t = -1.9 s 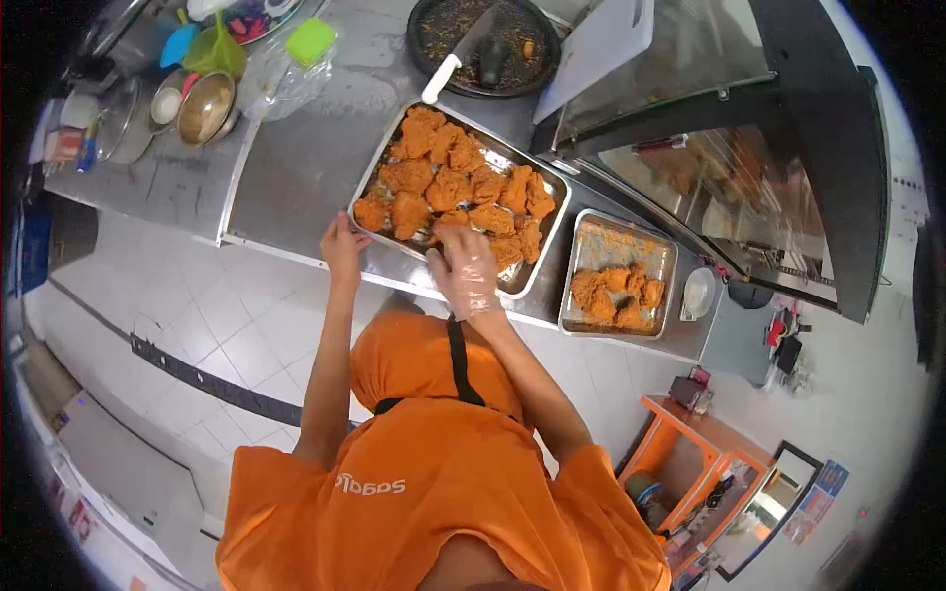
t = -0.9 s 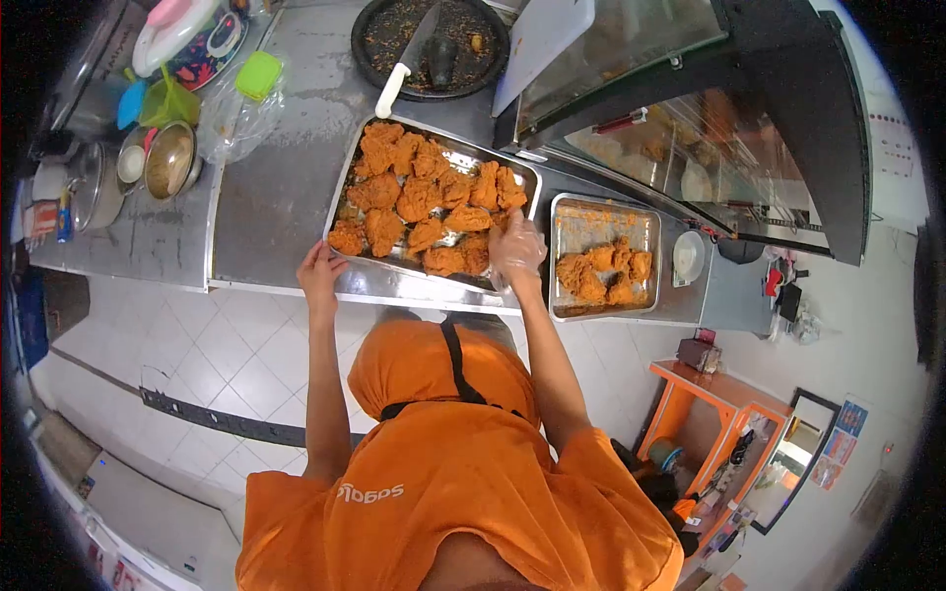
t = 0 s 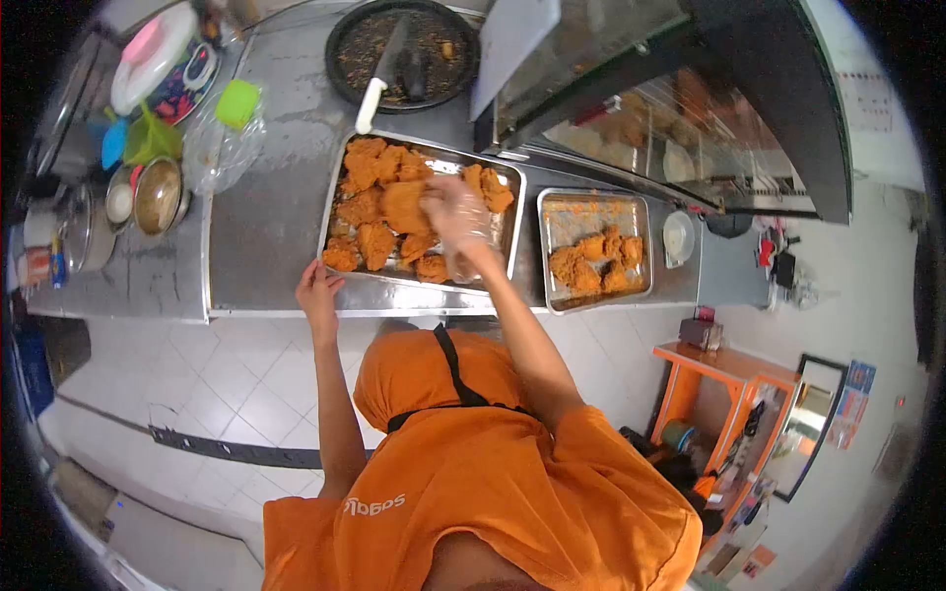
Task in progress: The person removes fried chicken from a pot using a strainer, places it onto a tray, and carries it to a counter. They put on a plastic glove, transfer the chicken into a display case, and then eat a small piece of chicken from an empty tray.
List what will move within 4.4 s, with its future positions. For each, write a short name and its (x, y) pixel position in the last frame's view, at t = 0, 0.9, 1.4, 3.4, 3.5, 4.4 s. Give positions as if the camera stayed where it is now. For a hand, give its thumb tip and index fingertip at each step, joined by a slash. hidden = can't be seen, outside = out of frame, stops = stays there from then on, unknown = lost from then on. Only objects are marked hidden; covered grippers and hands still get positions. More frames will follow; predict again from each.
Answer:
oblong fried chicken piece: (473, 179) (480, 161) (445, 166) stops
fried chicken piece: (585, 279) (585, 279) (585, 279) hidden hidden (580, 254)
clear plastic glove: (458, 222) (513, 198) (501, 273) (607, 288) (600, 287) (581, 278)
left hand: (321, 262)/(322, 258) (322, 263)/(323, 259) (320, 264)/(319, 259) (336, 275)/(343, 267) (331, 282)/(334, 271) (332, 275)/(324, 268)
right hand: (429, 200)/(441, 185) (484, 177)/(498, 149) (462, 271)/(478, 249) (598, 266)/(606, 261) (586, 258)/(585, 249) (563, 262)/(573, 243)

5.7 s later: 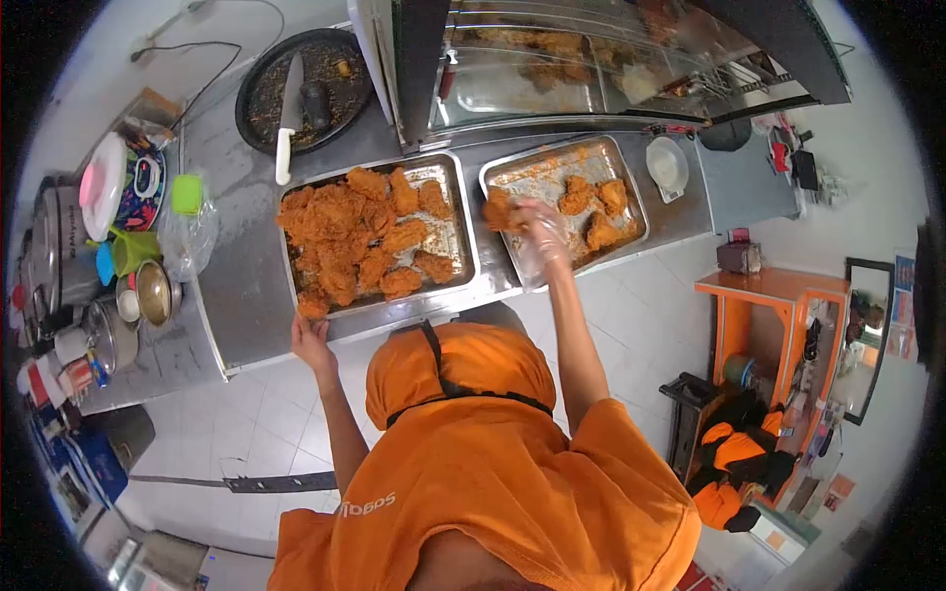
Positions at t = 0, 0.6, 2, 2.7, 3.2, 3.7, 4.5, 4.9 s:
fried chicken piece: (498, 210) (434, 172) stops
plump fried chicken piece: (602, 232) (602, 232) (418, 194) (402, 209) stops
fried chicken piece: (612, 195) (612, 195) (612, 195) (600, 196) (442, 203) stops
clear plastic glove: (541, 233) (568, 216) (471, 224) (606, 207) (469, 242) (345, 314) (452, 237) (338, 304)
left hand: (301, 316)/(301, 309) (303, 315)/(304, 307) (302, 316)/(300, 308) (301, 315)/(301, 308) (294, 317)/(296, 308) (286, 290)/(294, 283) stops
right hand: (521, 209)/(517, 206) (550, 198)/(570, 177) (448, 224)/(447, 186) (586, 186)/(602, 184) (438, 218)/(450, 194) (320, 321)/(309, 301) (429, 217)/(440, 186) (317, 300)/(304, 288)

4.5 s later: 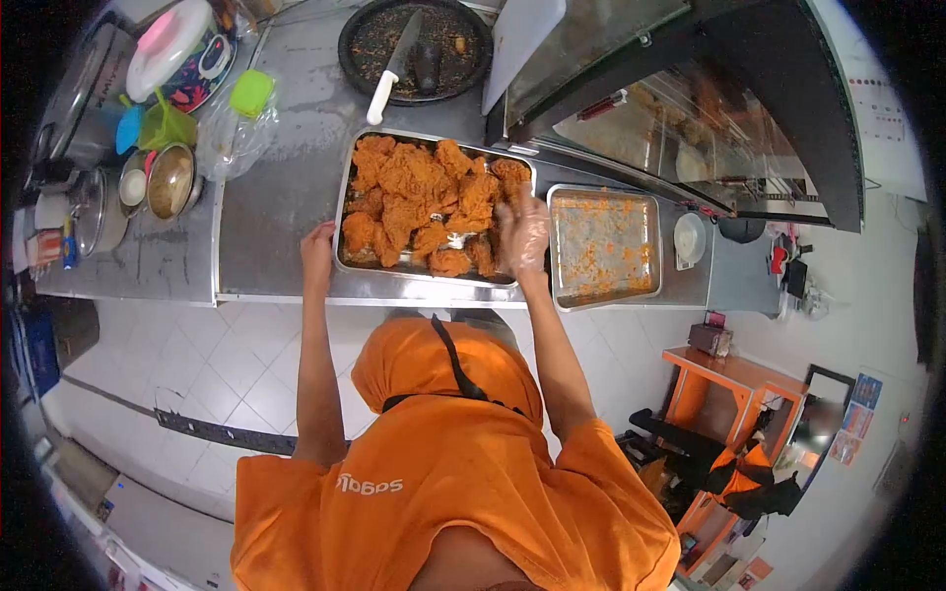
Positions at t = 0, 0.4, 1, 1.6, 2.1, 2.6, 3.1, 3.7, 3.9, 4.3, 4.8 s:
large steel tray of fried chicken: (435, 207) (435, 207) (435, 207) (435, 207) (435, 207) (434, 213) (518, 258) (695, 260) (706, 250) (716, 230) (714, 212)
clear plastic glove: (523, 236) (402, 260) (445, 271) (412, 272) (517, 264) (532, 261) (628, 298) (745, 329) (748, 325) (760, 311) (755, 295)
left hand: (329, 227)/(337, 222) (328, 227)/(336, 221) (324, 232)/(334, 227) (330, 224)/(331, 230) (333, 204)/(335, 217) (336, 197)/(349, 206) (409, 264)/(427, 283) (715, 226)/(699, 236) (737, 211)/(719, 213) (752, 180)/(732, 180) (755, 223)/(738, 213)
right hand: (509, 212)/(530, 188) (381, 249)/(372, 232) (410, 270)/(399, 250) (387, 277)/(375, 253) (500, 239)/(508, 226) (535, 228)/(528, 235) (624, 271)/(615, 274) (744, 307)/(745, 308) (750, 304)/(751, 308) (763, 289)/(764, 299) (760, 274)/(762, 283)

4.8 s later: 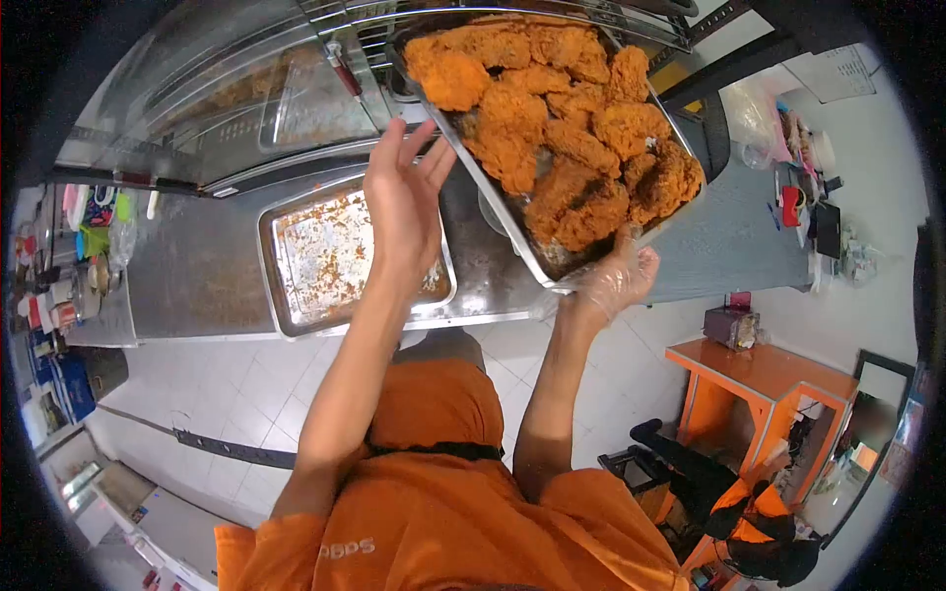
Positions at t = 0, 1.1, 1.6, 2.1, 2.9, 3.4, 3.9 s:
large steel tray of fried chicken: (547, 140) (528, 69) (534, 24) stops
small yellow fried morsel: hidden hidden hidden (527, 84) (290, 257) (292, 232) (292, 232)
clear plastic glove: (613, 281) (601, 111) (535, 102) (531, 119) (279, 296) (220, 333) (181, 313)
left hand: (390, 123)/(403, 123) (492, 38)/(516, 60) (266, 374)/(271, 367) (270, 415)/(275, 411) (197, 297)/(201, 292) (198, 318)/(197, 305) (157, 296)/(157, 290)
right hand: (621, 229)/(633, 248) (609, 70)/(614, 66) (509, 79)/(525, 90) (522, 87)/(526, 84) (264, 270)/(262, 258) (190, 335)/(206, 309) (160, 307)/(183, 298)

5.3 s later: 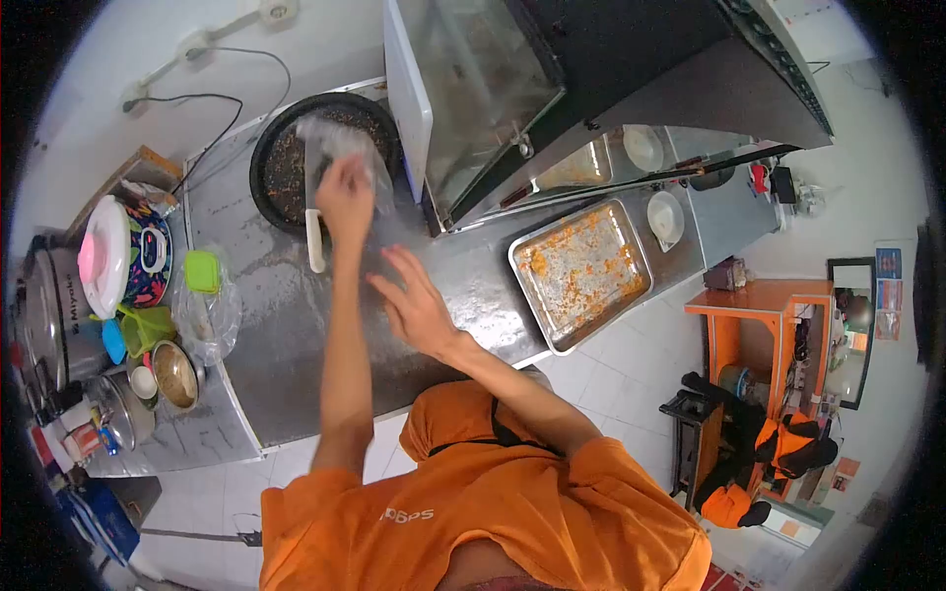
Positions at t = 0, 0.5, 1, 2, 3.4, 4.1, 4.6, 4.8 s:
steel tray with crumbs: (579, 275) (579, 275) (579, 275) (579, 275) (573, 265) (544, 263) (534, 284) (525, 302)
small yellow fried morsel: (537, 262) (537, 262) (537, 262) (537, 262) (537, 262) (537, 262) (503, 272) (484, 294)
clear plastic glove: (343, 160) (359, 146) (368, 179) hidden hidden (476, 146) stops
sliding glass display door: (562, 151) (562, 151) (562, 151) (562, 151) (702, 146) (703, 146) hidden hidden
left hand: (363, 170)/(362, 160) (365, 151)/(371, 131) (369, 173)/(373, 147) (627, 317)/(630, 284) (541, 320)/(534, 321) (520, 318)/(503, 336) (536, 334)/(533, 342) (526, 359)/(524, 365)
right hand: (393, 302)/(377, 278) (496, 322)/(489, 307) (512, 325)/(507, 311) (677, 244)/(653, 232) (748, 163)/(764, 166) (609, 273)/(605, 270) (504, 270)/(496, 257) (485, 296)/(476, 284)

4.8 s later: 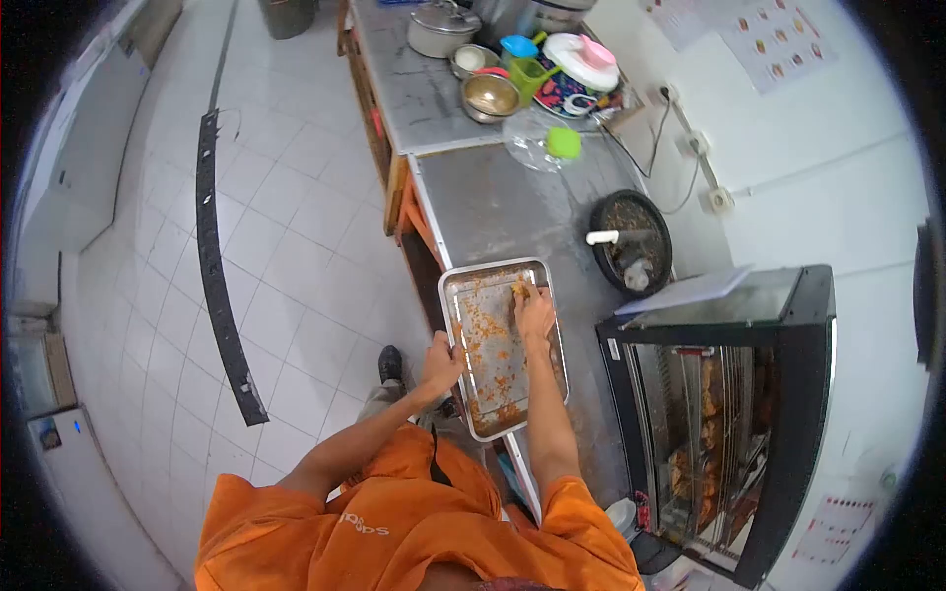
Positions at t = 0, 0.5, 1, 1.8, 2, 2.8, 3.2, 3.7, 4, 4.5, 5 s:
steel tray with crumbs: (503, 349) (410, 251) (315, 164) (247, 151) (243, 153) (262, 121) (246, 80) (232, 53) (229, 34) (245, 1) outside
small yellow fried morsel: (520, 291) (377, 239) (286, 182) (258, 149) (260, 127) hidden hidden hidden hidden hidden hidden
left hand: (457, 344)/(448, 344) (357, 277)/(348, 274) (273, 191)/(264, 191) (247, 175)/(243, 184) (248, 173)/(245, 182) (258, 120)/(254, 127) (231, 81)/(227, 85) (218, 51)/(213, 57) (218, 31)/(212, 38) outside/(228, 3) outside
right hand: (517, 294)/(527, 283) (434, 235)/(433, 231) (297, 172)/(290, 160) (264, 144)/(260, 145) (268, 125)/(263, 127) (298, 4)/(296, 7) outside (240, 13)/(240, 12) (244, 3)/(245, 4) outside outside

